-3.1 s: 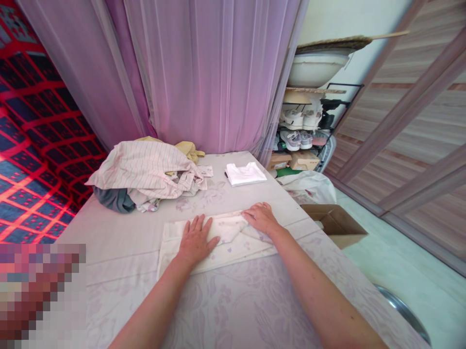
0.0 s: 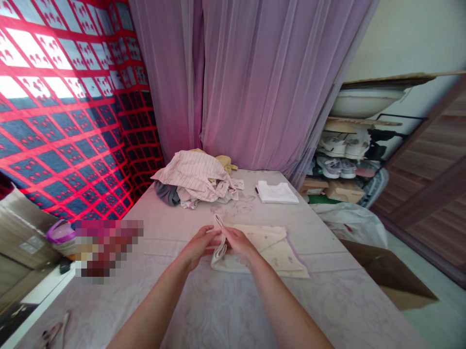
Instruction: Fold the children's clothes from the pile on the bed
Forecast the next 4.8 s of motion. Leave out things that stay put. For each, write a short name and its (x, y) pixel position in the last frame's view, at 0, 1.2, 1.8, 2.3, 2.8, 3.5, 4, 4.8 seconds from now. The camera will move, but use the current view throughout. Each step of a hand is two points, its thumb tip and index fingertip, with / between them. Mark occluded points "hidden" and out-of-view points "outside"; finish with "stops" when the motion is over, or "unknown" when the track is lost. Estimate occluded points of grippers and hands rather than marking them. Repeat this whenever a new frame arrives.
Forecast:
cream children's shirt with purple collar: (258, 249) (269, 242) (272, 248) (265, 247) (248, 245) (247, 245) (247, 244) (247, 240)
left hand: (220, 231)/(217, 227) (253, 242)/(250, 229) (258, 236)/(258, 230) (248, 237)/(243, 235) (230, 236)/(225, 241) (231, 234)/(228, 230) (230, 235)/(225, 219) (247, 249)/(247, 235)
right hand: (220, 226)/(214, 233) (283, 238)/(274, 227) (294, 243)/(293, 236) (284, 239)/(284, 241) (268, 232)/(273, 247) (265, 249)/(259, 237) (267, 244)/(266, 231) (253, 247)/(250, 233)

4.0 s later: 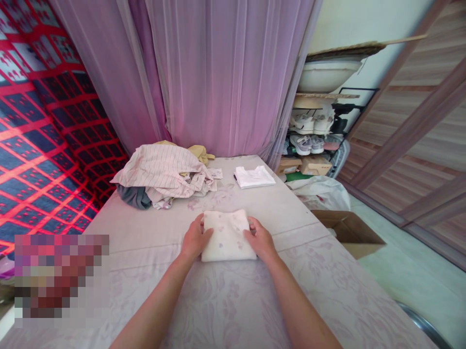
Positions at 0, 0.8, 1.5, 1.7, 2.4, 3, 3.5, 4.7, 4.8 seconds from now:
left hand: (209, 230)/(203, 215) (228, 242)/(227, 227) (200, 262)/(202, 257) (204, 263)/(205, 256) (209, 256)/(209, 252) (206, 261)/(201, 260) (206, 261)/(201, 266) (224, 251)/(222, 230) (224, 256)/(223, 234)
right hand: (247, 232)/(246, 219) (233, 239)/(229, 225) (220, 265)/(214, 250) (220, 260)/(214, 248) (221, 260)/(215, 249) (221, 259)/(215, 247) (220, 261)/(214, 250) (229, 239)/(224, 225) (228, 246)/(223, 230)

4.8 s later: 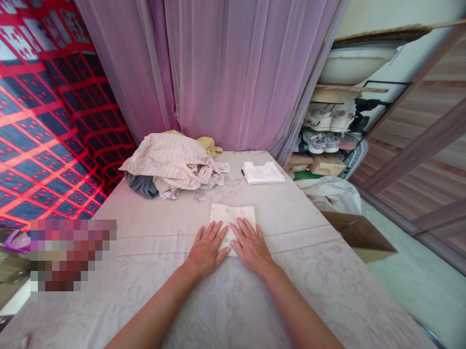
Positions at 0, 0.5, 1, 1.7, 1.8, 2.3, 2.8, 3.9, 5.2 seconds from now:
cream children's shirt with purple collar: (233, 226) (233, 226) (234, 202) (228, 226) (227, 225) (232, 223) (237, 225) stops
left hand: (229, 249)/(229, 228) (204, 227)/(207, 221) (189, 221)/(194, 213) (198, 222)/(194, 214) (200, 222)/(196, 213) (205, 222)/(205, 211) (213, 216)/(212, 210) (217, 223)/(214, 227) (223, 213)/(218, 212)
right hand: (233, 240)/(229, 224) (228, 254)/(223, 238) (245, 187)/(240, 195) (255, 209)/(259, 207) (250, 208)/(253, 208) (252, 212)/(254, 214) (251, 217)/(253, 219) (258, 223)/(259, 224) (253, 212)/(253, 213)

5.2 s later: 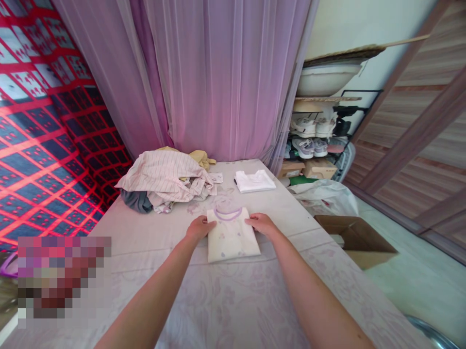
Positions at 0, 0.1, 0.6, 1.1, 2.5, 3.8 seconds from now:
cream children's shirt with purple collar: (232, 236) (232, 235) (233, 233) (238, 271) (236, 263) (235, 249)
left hand: (216, 223)/(212, 223) (216, 222)/(212, 223) (217, 220)/(216, 216) (232, 328)/(233, 299) (219, 214)/(215, 213) (220, 218)/(223, 218)
right hand: (245, 221)/(246, 222) (246, 220)/(245, 220) (253, 221)/(250, 216) (273, 304)/(266, 295) (246, 218)/(246, 215) (254, 217)/(246, 217)

